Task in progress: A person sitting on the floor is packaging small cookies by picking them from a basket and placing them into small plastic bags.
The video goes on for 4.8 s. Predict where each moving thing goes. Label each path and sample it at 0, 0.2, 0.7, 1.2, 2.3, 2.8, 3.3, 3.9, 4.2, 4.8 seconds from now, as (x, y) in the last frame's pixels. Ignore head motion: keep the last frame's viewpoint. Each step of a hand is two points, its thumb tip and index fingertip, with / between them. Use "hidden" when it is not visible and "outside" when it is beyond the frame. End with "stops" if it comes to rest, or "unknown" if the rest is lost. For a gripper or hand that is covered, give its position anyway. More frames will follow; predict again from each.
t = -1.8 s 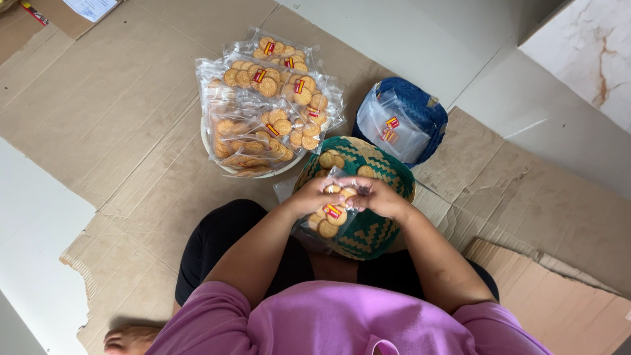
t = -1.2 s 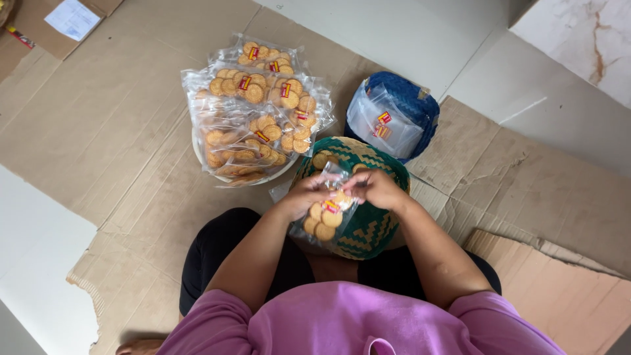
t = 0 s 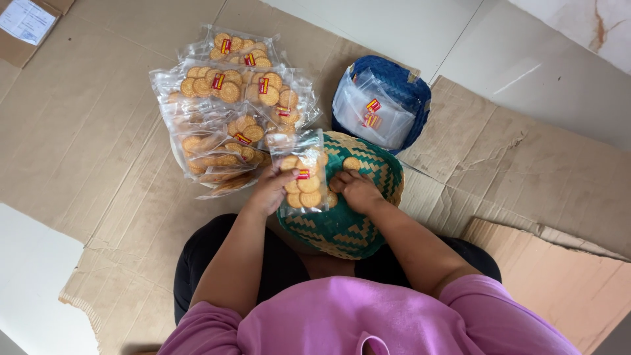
clear plastic bag full of cookies: (302, 175) (309, 182) (315, 193) (316, 195) (320, 197) (320, 203) (287, 174) (312, 197) stops
round golden cookie: hidden hidden (347, 150) (329, 175) (326, 178) (319, 181) (271, 152) (311, 177) stops
round golden cookie: hidden hidden hidden hidden hidden hidden (349, 167) (345, 152) (336, 165) (335, 167)
left hand: (297, 173)/(296, 161) (311, 184)/(310, 168) (319, 197)/(322, 176) (321, 200)/(323, 183) (328, 202)/(329, 184) (326, 191)/(328, 188) (279, 158)/(285, 151) (315, 188)/(317, 183) stops
right hand: (341, 191)/(330, 179) (342, 190)/(337, 185) (351, 151)/(357, 135) (335, 177)/(335, 168) (332, 182)/(336, 175) (333, 183)/(330, 178) (348, 188)/(348, 171) (348, 153)/(356, 141) (339, 165)/(341, 153) (336, 173)/(337, 156)

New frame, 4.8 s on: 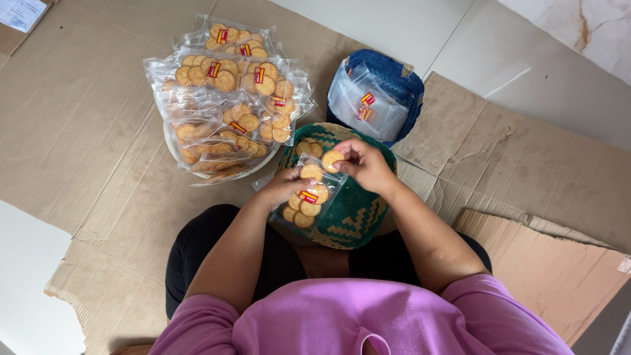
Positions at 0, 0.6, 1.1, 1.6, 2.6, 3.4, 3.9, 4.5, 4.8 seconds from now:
clear plastic bag full of cookies: (310, 193) (309, 192) (311, 194) (310, 193) (317, 178) (318, 175) (326, 186) (333, 186) (334, 191)
round golden cookie: (332, 161) (326, 174) (326, 180) (326, 177) (327, 172) hidden hidden hidden hidden
left hand: (316, 185)/(316, 180) (317, 183)/(317, 181) (321, 190)/(321, 177) (322, 185)/(326, 167) (318, 180)/(320, 167) (306, 154)/(309, 152) (317, 167)/(318, 161) (314, 161)/(317, 159) (323, 172)/(323, 167)
right hand: (333, 167)/(335, 149) (332, 174)/(328, 165) (328, 186)/(324, 171) (329, 186)/(324, 178) (338, 158)/(348, 135) (335, 160)/(339, 166) (332, 164)/(333, 164) (337, 152)/(335, 158) (325, 168)/(332, 166)

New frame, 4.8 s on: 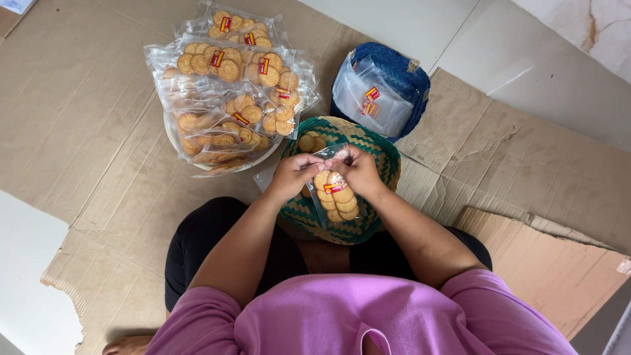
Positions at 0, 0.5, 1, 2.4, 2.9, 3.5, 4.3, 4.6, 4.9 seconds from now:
clear plastic bag full of cookies: (334, 187) (330, 180) (328, 179) (326, 156) (239, 79) (215, 68) (211, 76) stops
clear plastic bag with red label: (372, 101) (372, 101) (372, 101) (372, 101) (372, 101) (372, 101) (372, 101) (372, 101) (359, 100)
left hand: (323, 168)/(323, 164) (313, 156)/(318, 156) (310, 154)/(314, 154) (321, 180)/(316, 158) (220, 108)/(210, 87) (174, 70)/(184, 48) (324, 76)/(335, 65) (347, 109)/(352, 95) (368, 126)/(373, 107)
right hand: (325, 164)/(332, 163) (331, 156)/(335, 157) (340, 147)/(339, 154) (355, 130)/(353, 136) (348, 135)/(349, 129) (341, 141)/(338, 139) (437, 97)/(438, 98) (445, 97)/(445, 97) (434, 94)/(433, 94)

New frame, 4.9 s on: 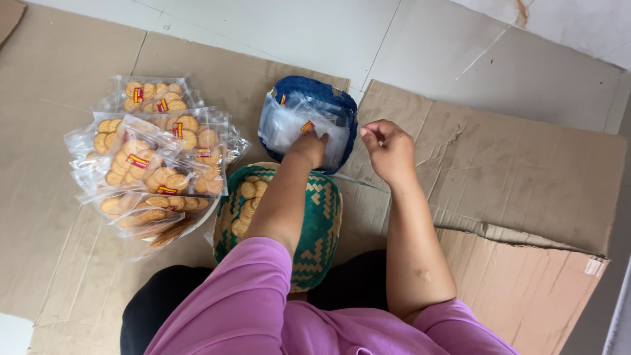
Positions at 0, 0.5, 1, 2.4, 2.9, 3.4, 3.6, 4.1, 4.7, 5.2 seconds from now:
clear plastic bag with red label: (307, 133) (317, 130) (259, 205) (222, 279) (233, 275) (239, 263) (238, 258) (211, 243) (209, 241) (227, 238)
left hand: (324, 156)/(328, 133) (324, 143)/(341, 125) (210, 239)/(211, 206) (213, 254)/(244, 224) (238, 251)/(263, 218) (248, 264)/(265, 223) (250, 246)/(265, 216) (196, 224)/(225, 210) (189, 217)/(217, 208) (216, 213)/(238, 206)
right hand: (363, 133)/(363, 132) (358, 124)/(352, 138) (268, 200)/(277, 200) (228, 249)/(220, 232) (238, 254)/(245, 250) (265, 258)/(272, 251) (261, 256)/(267, 250) (255, 219)/(255, 200) (283, 242)/(278, 224) (279, 223)/(276, 214)

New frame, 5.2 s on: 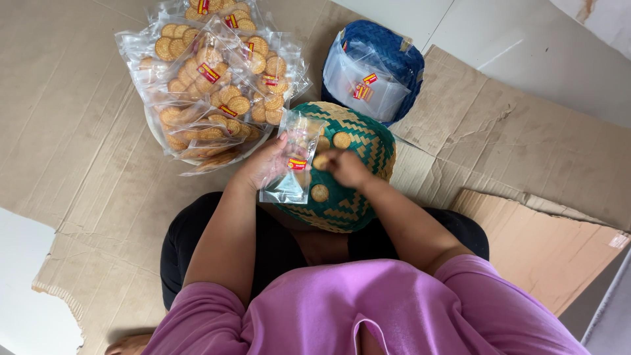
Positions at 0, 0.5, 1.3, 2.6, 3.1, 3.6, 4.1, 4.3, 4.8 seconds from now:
clear plastic bag with red label: (293, 159) (303, 175) (308, 176) (299, 166) (301, 170) (298, 171) (301, 172) (301, 174) (302, 164)
round golden cookie: (321, 162) (335, 132) (310, 155) (304, 143) (309, 147) (309, 149) stops
round golden cookie: hidden hidden hidden (343, 119) (328, 143) (323, 151) (319, 167) (320, 167) (321, 160)
left hand: (286, 133)/(301, 134) (304, 147)/(318, 153) (319, 173)/(316, 160) (308, 163)/(306, 154) (311, 164)/(310, 156) (313, 163)/(313, 154) (314, 167)/(317, 147) (317, 172)/(320, 147) (306, 170)/(309, 143)
right hand: (323, 165)/(319, 157) (339, 140)/(341, 131) (326, 159)/(324, 150) (350, 123)/(357, 107) (333, 145)/(331, 135) (325, 155)/(324, 142) (316, 170)/(315, 157) (317, 176)/(315, 162) (324, 166)/(324, 154)

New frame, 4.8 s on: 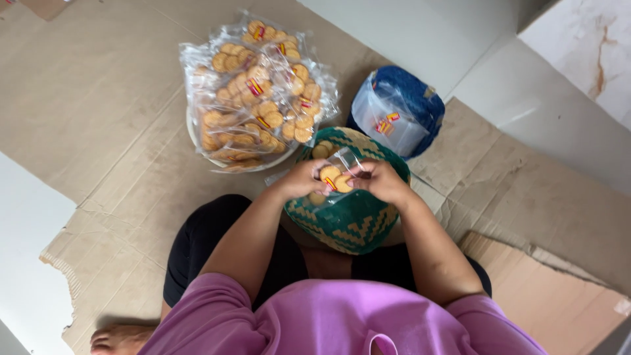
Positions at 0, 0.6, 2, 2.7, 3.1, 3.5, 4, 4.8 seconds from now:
round golden cookie: (343, 183) (338, 189) (334, 186) (335, 184) (335, 185) (340, 189) (339, 188) (339, 196)
round golden cookie: (361, 164) (361, 164) (365, 152) (373, 147) (353, 164) (346, 174) (348, 173) (348, 182)
left hand: (328, 190)/(333, 166) (332, 192)/(339, 176) (327, 186)/(336, 172) (326, 185)/(336, 171) (328, 187)/(336, 171) (333, 191)/(338, 175) stops
right hand: (346, 189)/(347, 177) (354, 183)/(346, 180) (367, 154)/(376, 144) (375, 149)/(382, 143) (356, 166)/(357, 160) (353, 180)/(355, 166) (357, 182)/(358, 169) (357, 189)/(350, 175)

